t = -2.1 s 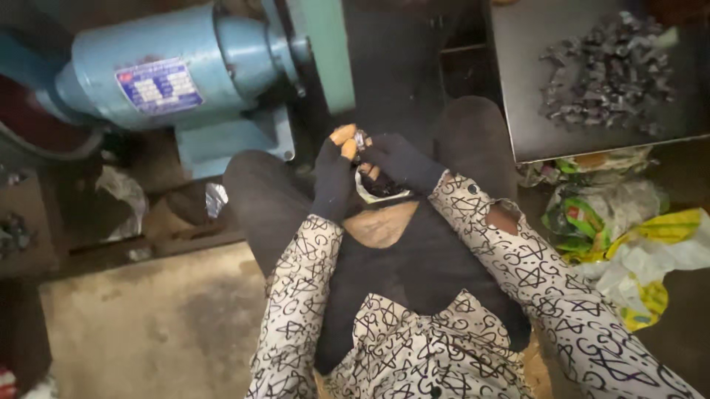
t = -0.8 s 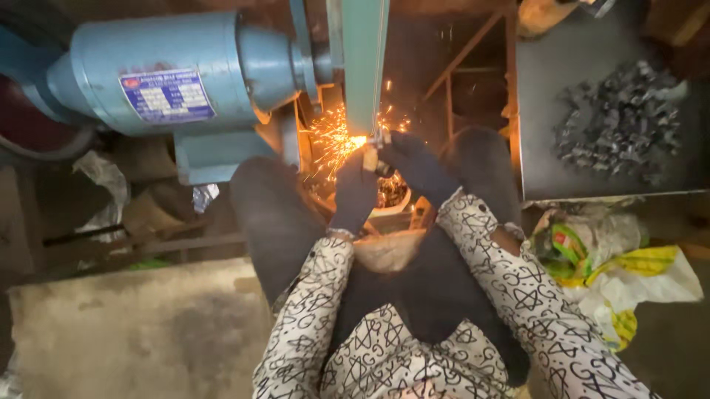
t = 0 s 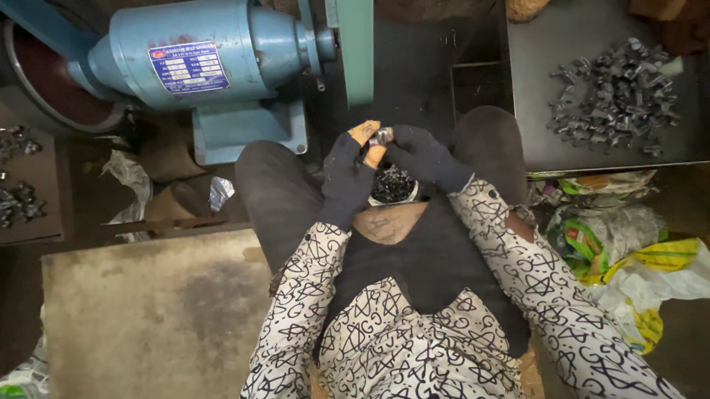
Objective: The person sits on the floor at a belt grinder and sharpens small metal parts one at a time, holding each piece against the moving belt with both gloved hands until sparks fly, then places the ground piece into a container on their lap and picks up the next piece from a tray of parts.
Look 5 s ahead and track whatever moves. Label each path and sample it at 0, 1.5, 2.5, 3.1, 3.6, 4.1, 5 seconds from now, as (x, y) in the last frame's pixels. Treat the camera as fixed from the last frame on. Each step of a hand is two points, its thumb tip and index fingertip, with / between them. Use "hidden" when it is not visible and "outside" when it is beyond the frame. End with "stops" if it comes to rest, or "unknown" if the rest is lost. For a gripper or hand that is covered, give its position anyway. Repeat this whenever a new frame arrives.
small metal part: (383, 135) (370, 126) (375, 140) (369, 122) (391, 136) hidden hidden
small metal part: hidden hidden hidden hidden hidden (443, 119) (367, 121)
left hand: (380, 146)/(373, 124) (362, 135)/(364, 137) (362, 137)/(368, 127) (362, 127)/(360, 130) (383, 148)/(384, 151) (391, 148)/(400, 158) (360, 132)/(365, 129)
right hand: (381, 151)/(372, 142) (379, 126)/(381, 131) (391, 142)/(383, 123) (376, 130)/(374, 131) (434, 124)/(434, 113) (453, 118)/(443, 102) (372, 137)/(368, 139)

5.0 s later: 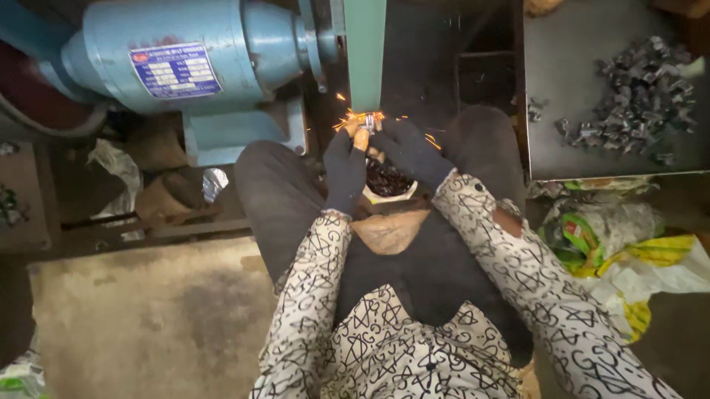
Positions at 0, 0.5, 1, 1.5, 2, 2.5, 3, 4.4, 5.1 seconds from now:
small metal part: (369, 121) (372, 129) (381, 120) (372, 121) (389, 123) (375, 128) (379, 120) hidden hidden
small metal part: (537, 109) (537, 109) (537, 109) (537, 109) (537, 109) (537, 109) (537, 109) hidden (372, 124)
left hand: (362, 134)/(367, 129) (365, 136)/(369, 130) (379, 138)/(378, 132) (361, 128)/(371, 128) (376, 139)/(374, 128) (363, 133)/(361, 127) (368, 133)/(370, 137) (379, 137)/(384, 138) (363, 135)/(362, 132)
right hand: (374, 138)/(370, 139) (378, 140)/(376, 137) (388, 135)/(381, 135) (379, 129)/(377, 129) (397, 130)/(394, 127) (380, 135)/(373, 139) (390, 124)/(381, 124) (390, 149)/(387, 143) (376, 138)/(375, 143)

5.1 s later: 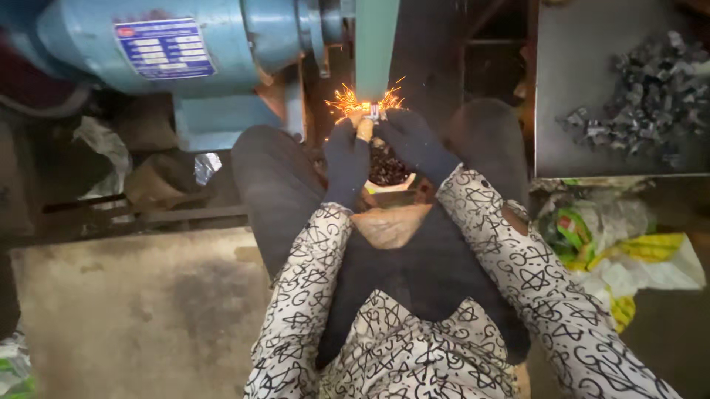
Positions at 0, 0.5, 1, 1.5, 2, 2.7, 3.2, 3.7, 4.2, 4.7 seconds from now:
small metal part: (374, 112) (371, 119) (383, 116) (371, 108) (395, 116) (374, 113) hidden hidden hidden hidden
left hand: (365, 124)/(362, 120) (368, 129)/(373, 124) (377, 128)/(379, 120) (361, 122)/(366, 117) (378, 124)/(380, 123) (361, 123)/(360, 122) (385, 166)/(376, 150) (379, 186)/(364, 180) (374, 182)/(368, 169) (350, 130)/(355, 122)
right hand: (377, 127)/(376, 132) (380, 132)/(375, 127) (389, 127)/(382, 121) (382, 114)/(384, 113) (402, 126)/(396, 113) (380, 119)/(380, 119) (548, 107)/(565, 94) (664, 70)/outside (628, 47)/(643, 50) (374, 154)/(380, 149)

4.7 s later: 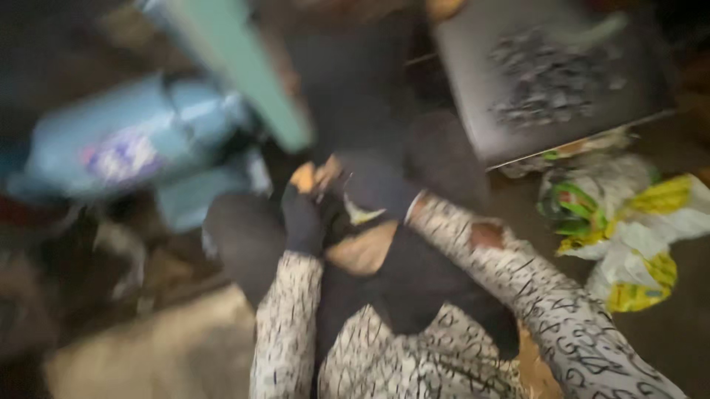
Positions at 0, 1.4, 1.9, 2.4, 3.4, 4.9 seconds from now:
small metal part: hidden (333, 149) (328, 158) (326, 153) (332, 163) hidden
left hand: (310, 174)/(316, 165) (331, 160)/(343, 165) (326, 169)/(329, 160) (320, 160)/(328, 158) (327, 170)/(321, 157) (366, 167)/(374, 164)
right hand: (330, 190)/(336, 183) (336, 157)/(333, 162) (344, 164)/(341, 167) (334, 155)/(340, 157) (342, 167)/(343, 169) (420, 120)/(417, 114)

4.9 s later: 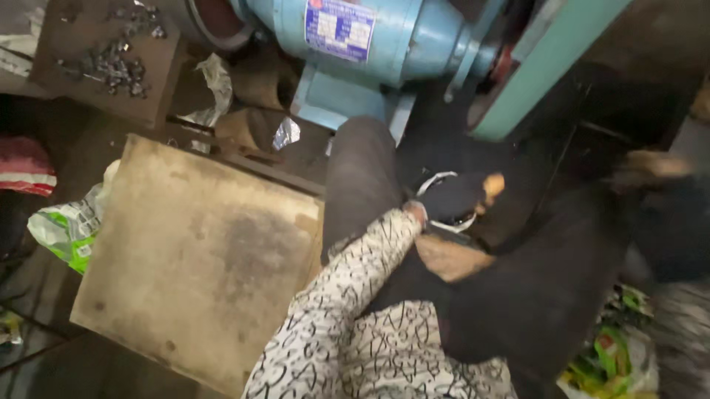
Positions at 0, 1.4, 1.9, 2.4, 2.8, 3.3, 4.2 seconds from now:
small metal part: hidden (483, 153) (469, 157) (478, 153) (477, 170) (479, 152) hidden
left hand: (497, 192)/(502, 193) (468, 165)/(467, 166) (468, 163)/(474, 154) (461, 161)/(467, 157) (464, 165)/(468, 156) (461, 157)/(457, 156) (480, 171)/(485, 180)
right hand: (577, 189)/(578, 181) (477, 165)/(470, 160) (476, 173)/(471, 171) (487, 160)/(486, 163) (482, 185)/(479, 171) (482, 160)/(476, 157) (587, 159)/(598, 151)

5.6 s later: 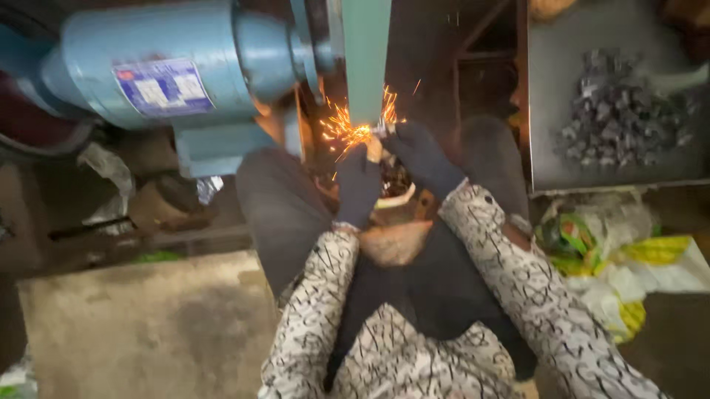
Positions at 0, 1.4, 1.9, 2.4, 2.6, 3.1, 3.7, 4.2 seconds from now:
small metal part: (379, 131) (388, 149) (375, 130) (386, 138) hidden hidden hidden hidden
left hand: (374, 142)/(375, 148) (372, 146)/(375, 141) (361, 139)/(359, 139) (377, 157)/(377, 153) (392, 193)/(386, 185) (360, 141)/(371, 138) (363, 140)/(366, 138) (375, 143)/(374, 146)
right hand: (384, 137)/(375, 137) (398, 152)/(393, 138) (376, 137)/(372, 135) (426, 142)/(426, 136) (559, 80)/(594, 61) (396, 143)/(395, 142) (372, 144)/(371, 151) (383, 141)/(375, 139)

